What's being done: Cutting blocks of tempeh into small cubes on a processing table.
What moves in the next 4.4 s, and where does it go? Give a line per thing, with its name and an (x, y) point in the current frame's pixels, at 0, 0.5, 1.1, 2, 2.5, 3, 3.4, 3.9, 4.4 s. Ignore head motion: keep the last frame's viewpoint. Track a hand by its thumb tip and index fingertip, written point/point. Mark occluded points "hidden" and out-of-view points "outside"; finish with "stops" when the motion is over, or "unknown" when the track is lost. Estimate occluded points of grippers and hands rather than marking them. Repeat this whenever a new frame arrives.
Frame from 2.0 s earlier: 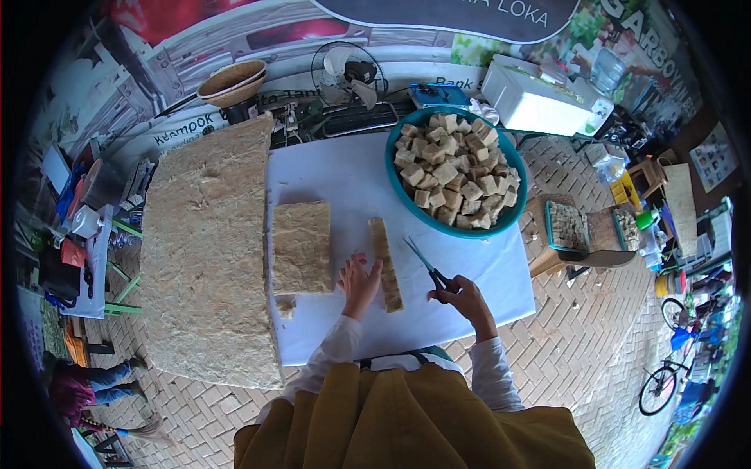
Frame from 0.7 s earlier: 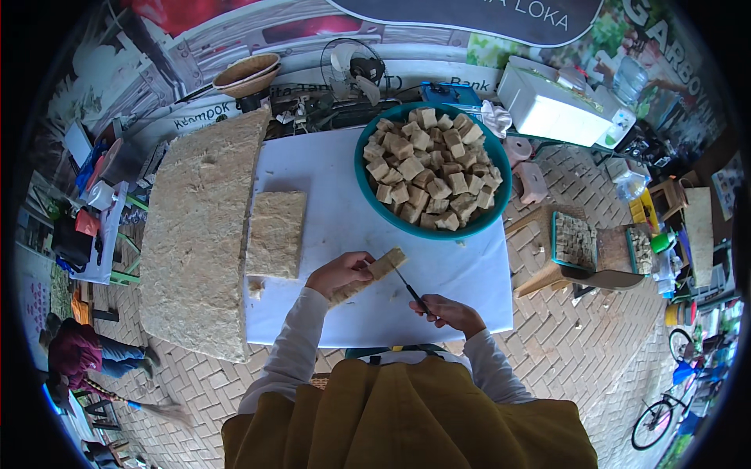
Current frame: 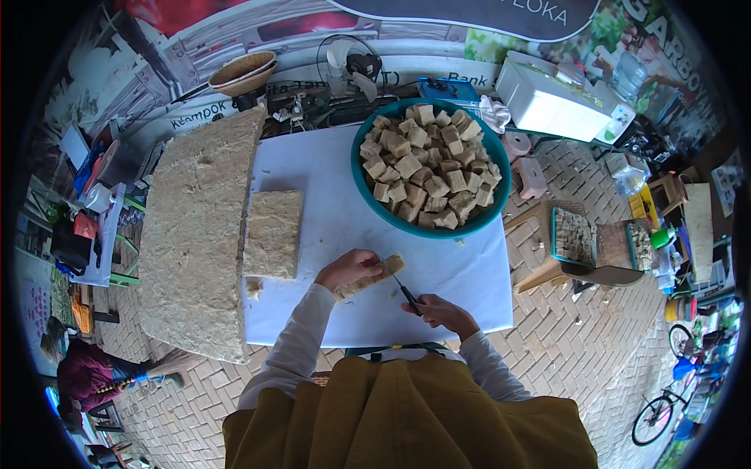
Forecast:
left hand: (381, 269)/(379, 268) (381, 269)/(378, 267) (384, 269)/(381, 267) (386, 268)/(380, 266) (386, 270)/(378, 267) (370, 284)/(359, 262) (364, 280)/(355, 262) (379, 286)/(378, 267) (380, 282)/(382, 265)
right hand: (404, 306)/(419, 314) (398, 308)/(417, 317) (398, 303)/(418, 315) (399, 303)/(419, 315) (402, 303)/(422, 314) (415, 304)/(432, 312) (411, 316)/(431, 326) (412, 317)/(418, 324) (400, 316)/(418, 324)

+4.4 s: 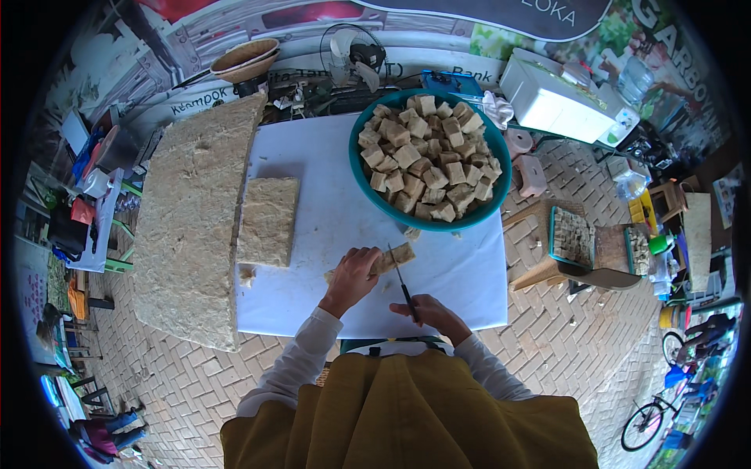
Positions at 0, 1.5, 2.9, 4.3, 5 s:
left hand: (373, 273)/(377, 256) (363, 277)/(365, 259) (374, 268)/(366, 251) (374, 263)/(368, 259) (351, 264)/(348, 267)
right hand: (393, 308)/(411, 317) (394, 295)/(415, 311) (393, 304)/(415, 316) (382, 297)/(405, 313) (384, 298)/(404, 313)

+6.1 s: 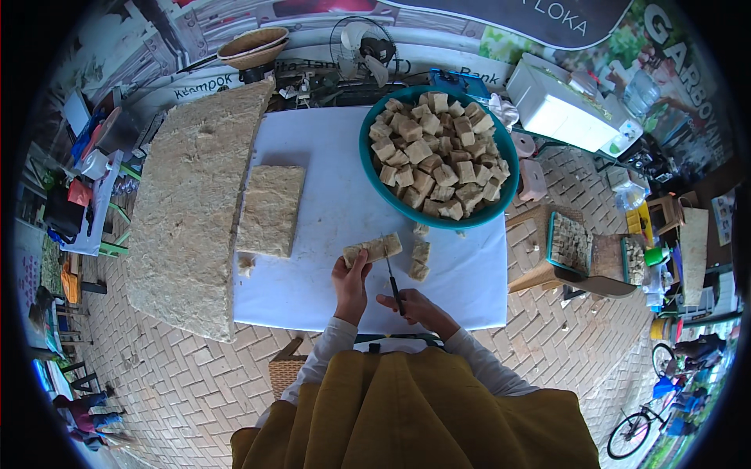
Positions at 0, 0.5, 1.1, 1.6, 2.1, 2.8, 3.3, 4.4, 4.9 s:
left hand: (362, 251)/(359, 252) (366, 256)/(360, 253) (363, 257)/(360, 257) (363, 255)/(361, 258) (359, 254)/(361, 258) (351, 252)/(353, 256) (361, 254)/(364, 254) (371, 260)/(373, 261) (374, 262)/(376, 263)

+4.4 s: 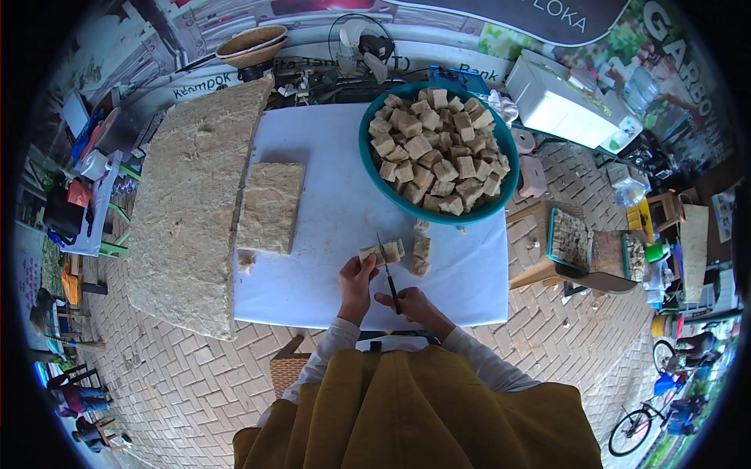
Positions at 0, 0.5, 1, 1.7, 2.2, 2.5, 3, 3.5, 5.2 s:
black-handled scissors: (390, 279) (390, 277) (389, 274) (391, 293) (388, 285) (389, 284) (390, 281) (393, 279) (447, 274)
long tempeh strip: (378, 253) (378, 256) (375, 256) (363, 246) (377, 250) (377, 252) (379, 257) (378, 256) hidden
left hand: (372, 256)/(374, 257) (375, 258)/(377, 259) (370, 256)/(373, 260) (357, 250)/(359, 250) (371, 254)/(372, 254) (372, 256)/(373, 256) (378, 260)/(379, 262) (378, 257)/(380, 261) (388, 278)/(389, 251)
right hand: (378, 296)/(400, 310) (378, 293)/(399, 310) (376, 289)/(397, 305) (377, 308)/(398, 318) (374, 303)/(396, 313) (378, 305)/(403, 316) (379, 300)/(401, 313) (382, 296)/(406, 312) (438, 295)/(455, 298)

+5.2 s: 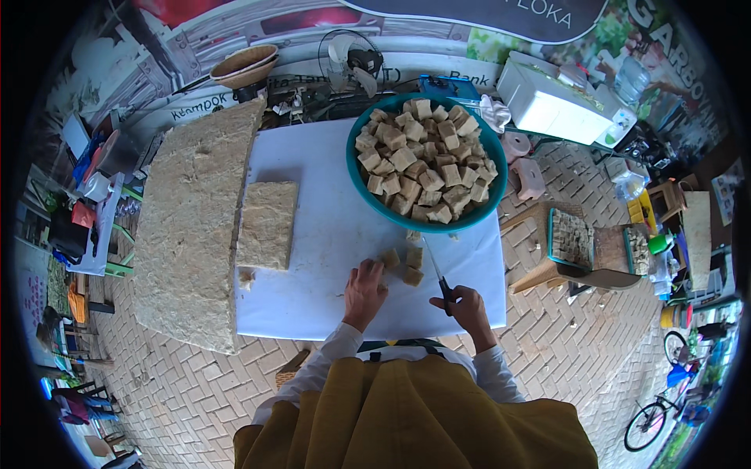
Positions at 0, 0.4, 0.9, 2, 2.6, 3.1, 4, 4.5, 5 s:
black-handled scissors: (441, 281) (450, 280) (453, 281) (457, 281) (458, 281) (466, 283) (478, 275) (474, 273) (471, 270)
small tempeh cube: (413, 236) (413, 236) (413, 236) (413, 236) (413, 236) (413, 236) (413, 236) (401, 237) (407, 189)
handful of tempeh cubes: (406, 264) (406, 264) (406, 264) (405, 251) (409, 252) (445, 164) hidden hidden hidden
left hand: (384, 289)/(383, 262) (397, 205)/(393, 176) (446, 156)/(433, 128) (411, 268)/(425, 248) (409, 269)/(425, 256) (451, 184)/(471, 166) (411, 252)/(398, 245) (405, 249)/(392, 236) (404, 201)/(403, 184)
right hand: (433, 302)/(451, 305) (440, 302)/(458, 305) (442, 301)/(460, 306) (444, 296)/(464, 302) (445, 297)/(465, 303) (453, 294)/(471, 303) (461, 287)/(478, 298) (460, 285)/(476, 295) (457, 282)/(472, 291)

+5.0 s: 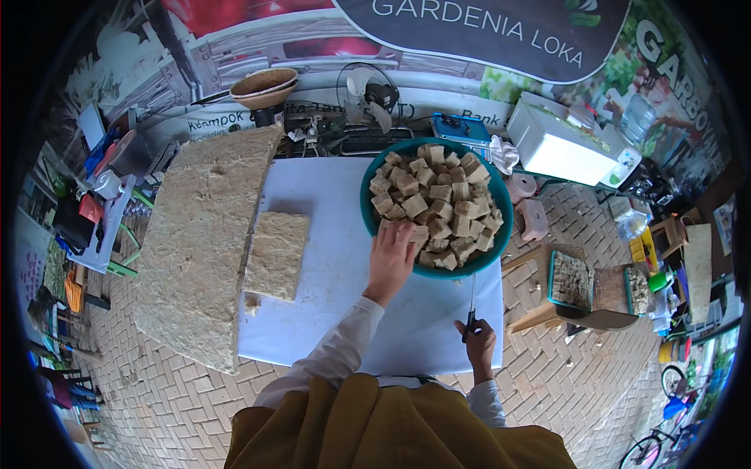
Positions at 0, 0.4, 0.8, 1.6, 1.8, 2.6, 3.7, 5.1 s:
black-handled scissors: (472, 313) (480, 308) (470, 295) (418, 295) (388, 298) (348, 325) (331, 319) (357, 319)
rectangular tempeh block: (276, 256) (276, 256) (273, 256) (293, 256) (295, 252) (300, 246) (290, 252) (290, 252)
left hand: (413, 245)/(413, 230) (412, 257)/(412, 235) (315, 258)/(310, 235) (284, 284)/(261, 272) (282, 278)/(263, 270) (279, 275)/(279, 270) (290, 272)/(291, 265) (249, 261)/(268, 253)
right hand: (457, 324)/(471, 332) (464, 316)/(479, 327) (456, 300)/(469, 315) (412, 300)/(419, 305) (377, 307)/(390, 316) (339, 339)/(349, 346) (344, 299)/(346, 273) (359, 341)/(381, 330)

